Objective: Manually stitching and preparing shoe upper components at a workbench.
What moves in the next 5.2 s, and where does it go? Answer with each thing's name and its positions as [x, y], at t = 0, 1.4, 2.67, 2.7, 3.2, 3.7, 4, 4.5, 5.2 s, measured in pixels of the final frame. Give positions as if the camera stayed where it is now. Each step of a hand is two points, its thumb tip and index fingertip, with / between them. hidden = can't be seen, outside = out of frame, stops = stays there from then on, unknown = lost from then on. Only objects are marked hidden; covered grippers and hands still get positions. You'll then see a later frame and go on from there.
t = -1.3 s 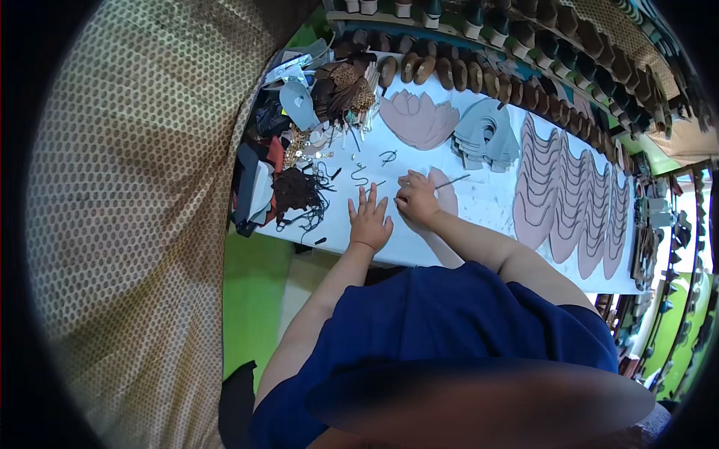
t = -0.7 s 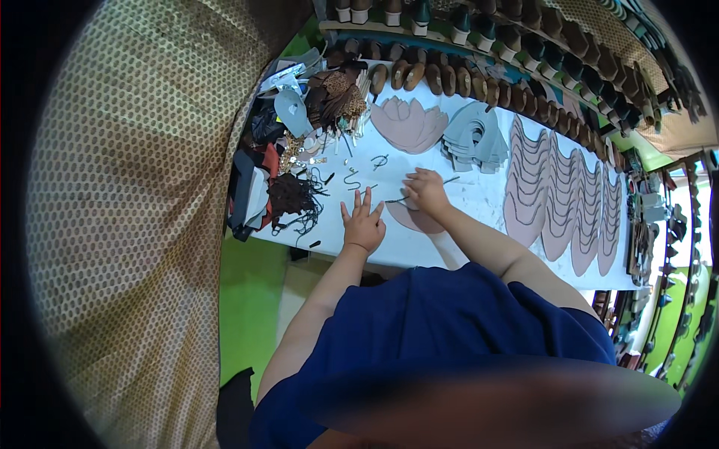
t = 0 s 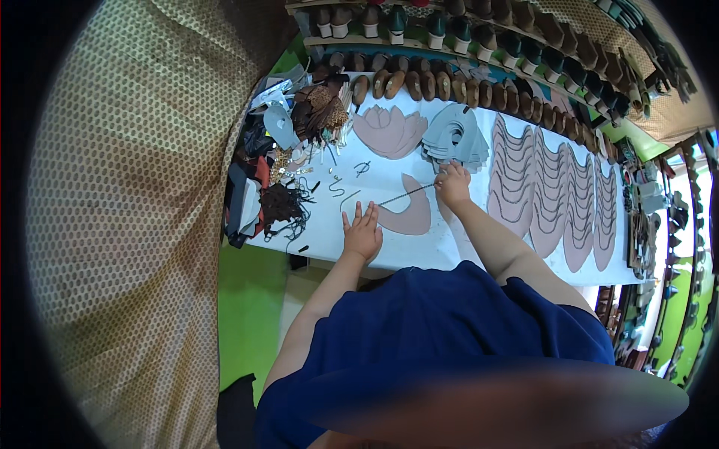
pink U-shaped shoe upper: [416, 220] [416, 220] [416, 220] [416, 220] [416, 220] [416, 220] [414, 223] [404, 239] [408, 239]
thin black reinforcing strip: [407, 193] [405, 221] [411, 221] [411, 221] [413, 211] [411, 210] [412, 210] [404, 226] [407, 227]
left hand: [379, 230]/[375, 205] [379, 229]/[375, 205] [385, 233]/[389, 209] [385, 233]/[389, 209] [386, 234]/[393, 213] [386, 234]/[395, 214] [386, 235]/[396, 215] [385, 235]/[388, 209] [397, 248]/[398, 222]
right hand: [439, 187]/[438, 184] [438, 232]/[437, 231] [441, 234]/[442, 233] [442, 234]/[442, 234] [443, 209]/[443, 206] [436, 209]/[433, 200] [428, 232]/[425, 230] [417, 254]/[412, 249] [443, 221]/[441, 218]

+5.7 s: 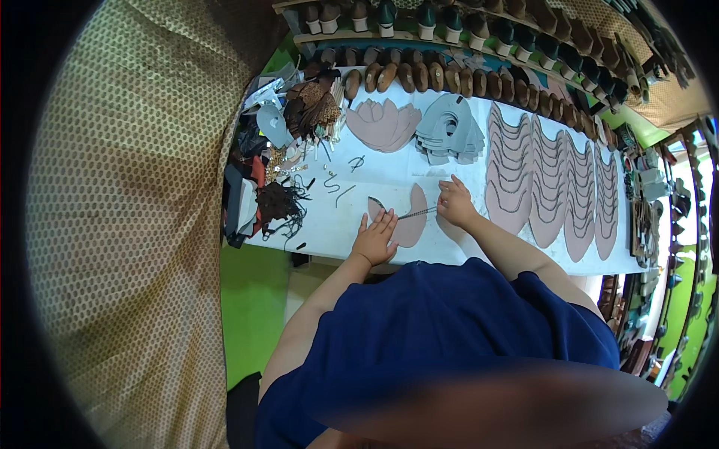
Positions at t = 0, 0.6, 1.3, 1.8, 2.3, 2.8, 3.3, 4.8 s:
left hand: [395, 243]/[395, 216] [394, 239]/[389, 211] [400, 239]/[400, 212] [391, 245]/[396, 224] [387, 237]/[384, 235] [393, 239]/[389, 211] unknown
right hand: [440, 207]/[441, 205] [439, 208]/[440, 204] [439, 209]/[440, 203] [437, 211]/[437, 204] [417, 235]/[414, 229] [434, 219]/[429, 212] [434, 215]/[433, 212] [418, 198]/[418, 194]

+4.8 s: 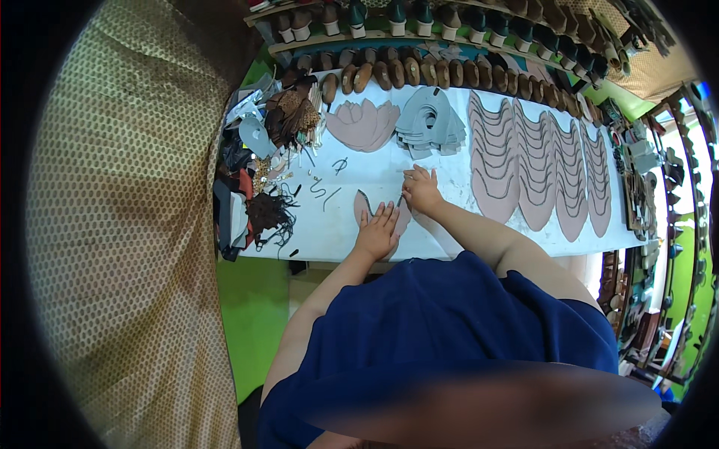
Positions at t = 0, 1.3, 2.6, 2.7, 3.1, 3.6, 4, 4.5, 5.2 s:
pink U-shaped shoe upper: [388, 230] [391, 229] [386, 234] [385, 234] [381, 231] [381, 225] [376, 223] [376, 223] [376, 217]
thin black reinforcing strip: [388, 213] hidden [382, 217] [381, 216] [375, 212] [370, 200] [372, 203] [374, 205] [379, 204]
left hand: [396, 234]/[396, 209] [395, 223]/[400, 200] [357, 251]/[344, 218] stops
right hand: [405, 194]/[405, 190] [407, 195]/[408, 193] [402, 235]/[394, 208] [399, 238]/[391, 211] [385, 242]/[379, 210] [372, 231]/[373, 199] [359, 216]/[364, 185] [374, 214]/[379, 183] [380, 235]/[375, 226]

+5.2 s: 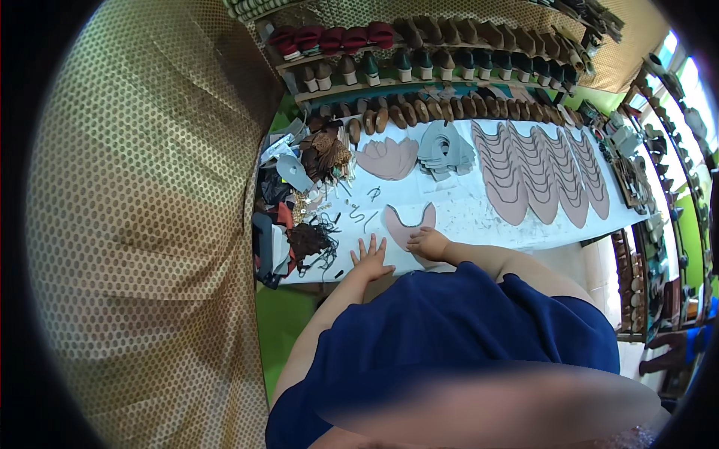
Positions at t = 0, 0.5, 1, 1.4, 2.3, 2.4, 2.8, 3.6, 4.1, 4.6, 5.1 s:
pink U-shaped shoe upper: [409, 238] [440, 220] [562, 203] [615, 186] [599, 211] stops
thin black reinforcing strip: [410, 227] hidden hidden hidden hidden hidden hidden hidden hidden hidden [601, 202]
right hand: [414, 254]/[409, 247] [460, 213]/[451, 200] [574, 199]/[569, 194] [617, 184]/[613, 179] [592, 218]/[593, 208] [588, 212]/[591, 201] [579, 189]/[579, 185] [578, 189]/[577, 189] [577, 190]/[579, 185] [586, 185]/[583, 182] [580, 178]/[583, 175]

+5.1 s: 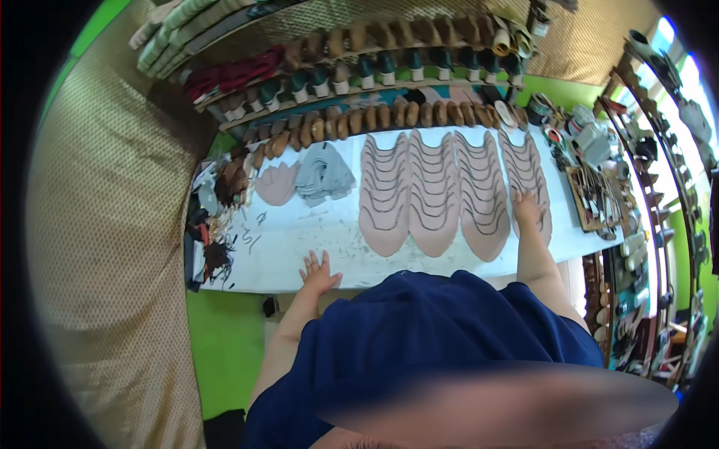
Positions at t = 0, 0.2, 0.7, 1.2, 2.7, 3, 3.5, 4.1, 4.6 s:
pink U-shaped shoe upper: [276, 193] [276, 193] [276, 193] [277, 191] [274, 181] [278, 138] [293, 217] [322, 244] [322, 248]
left hand: [341, 275]/[321, 250] [317, 276]/[299, 252] [287, 250]/[282, 231] unknown
right hand: [518, 193]/[527, 189] [487, 210]/[497, 200] [364, 229]/[363, 215] [291, 201]/[289, 201] [285, 181]/[283, 177] [284, 128]/[283, 126] [307, 222]/[301, 221] [318, 249]/[318, 245] [280, 226]/[276, 220]

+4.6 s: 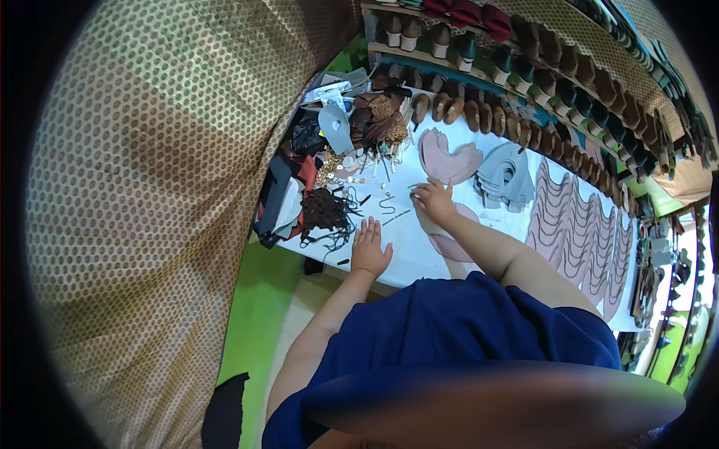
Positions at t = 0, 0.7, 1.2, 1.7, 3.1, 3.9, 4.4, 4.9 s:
thin black reinforcing strip: hidden hidden [405, 177] [498, 211] [434, 236] [448, 236] [453, 237] [448, 244]
right hand: [418, 204]/[413, 194] [393, 182]/[389, 179] [403, 162]/[406, 159] [499, 199]/[500, 197] [434, 238]/[433, 234] [470, 258]/[470, 252] [468, 260]/[467, 255] [463, 249]/[462, 244]

